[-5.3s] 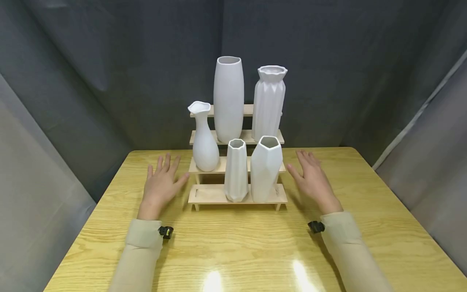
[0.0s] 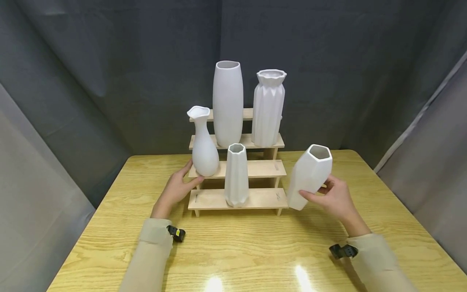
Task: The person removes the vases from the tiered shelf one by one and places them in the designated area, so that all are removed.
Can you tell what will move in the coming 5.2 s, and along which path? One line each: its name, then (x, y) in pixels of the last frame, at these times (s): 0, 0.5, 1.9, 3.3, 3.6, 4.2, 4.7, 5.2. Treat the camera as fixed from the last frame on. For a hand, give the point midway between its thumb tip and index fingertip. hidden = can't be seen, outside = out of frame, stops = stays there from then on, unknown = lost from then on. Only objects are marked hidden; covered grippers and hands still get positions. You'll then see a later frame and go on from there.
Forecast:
white angular faceted vase: (310, 176) (310, 169) (302, 154) (295, 143) (293, 140) stops
right hand: (310, 183) (309, 177) (301, 161) (294, 150) (291, 148) stops

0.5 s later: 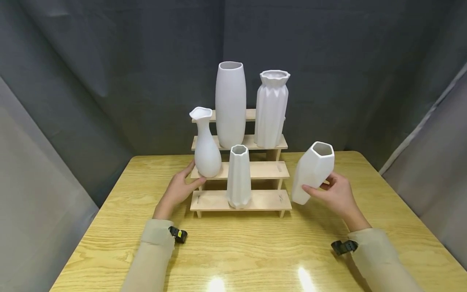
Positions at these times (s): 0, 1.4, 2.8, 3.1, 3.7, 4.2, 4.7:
white angular faceted vase: (313, 171) (305, 156) (298, 144) (297, 141) stops
right hand: (313, 179) (305, 162) (297, 151) (294, 149) stops

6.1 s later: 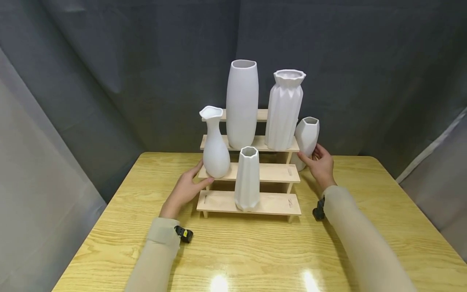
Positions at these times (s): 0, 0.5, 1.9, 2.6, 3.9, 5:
right hand: (310, 148) (314, 151) (318, 161) (314, 168) (289, 181) (271, 179)

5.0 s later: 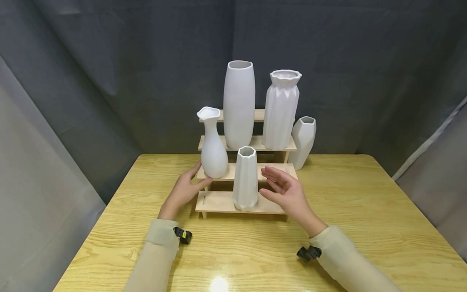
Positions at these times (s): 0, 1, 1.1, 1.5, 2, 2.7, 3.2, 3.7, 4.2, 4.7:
small white tapered ribbed vase: (246, 178) (246, 179) (246, 179) (245, 179) (248, 180) (258, 184) (267, 186) (276, 188) (290, 188) (298, 188)
right hand: (269, 179) (255, 176) (253, 176) (251, 176) (253, 178) (263, 181) (272, 184) (282, 186) (296, 185) (304, 184)

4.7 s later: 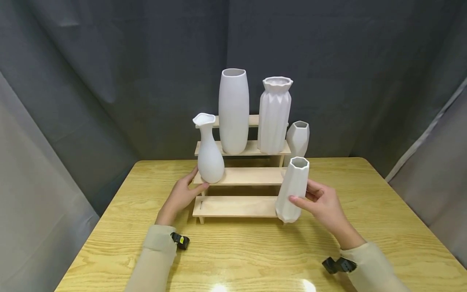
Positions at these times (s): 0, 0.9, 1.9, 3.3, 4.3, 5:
small white tapered ribbed vase: (293, 190) (310, 185) (315, 176) (315, 166) (315, 160) (314, 156)
right hand: (298, 186) (315, 181) (319, 173) (318, 163) (319, 156) (319, 153)

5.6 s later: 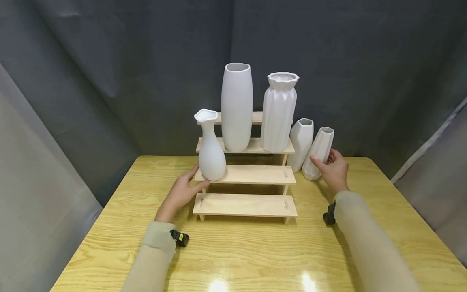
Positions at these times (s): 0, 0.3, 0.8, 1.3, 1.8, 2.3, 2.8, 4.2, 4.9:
right hand: (324, 152) (324, 151) (324, 151) (324, 150) (326, 148) (325, 148) (326, 150) (336, 155) (325, 161)

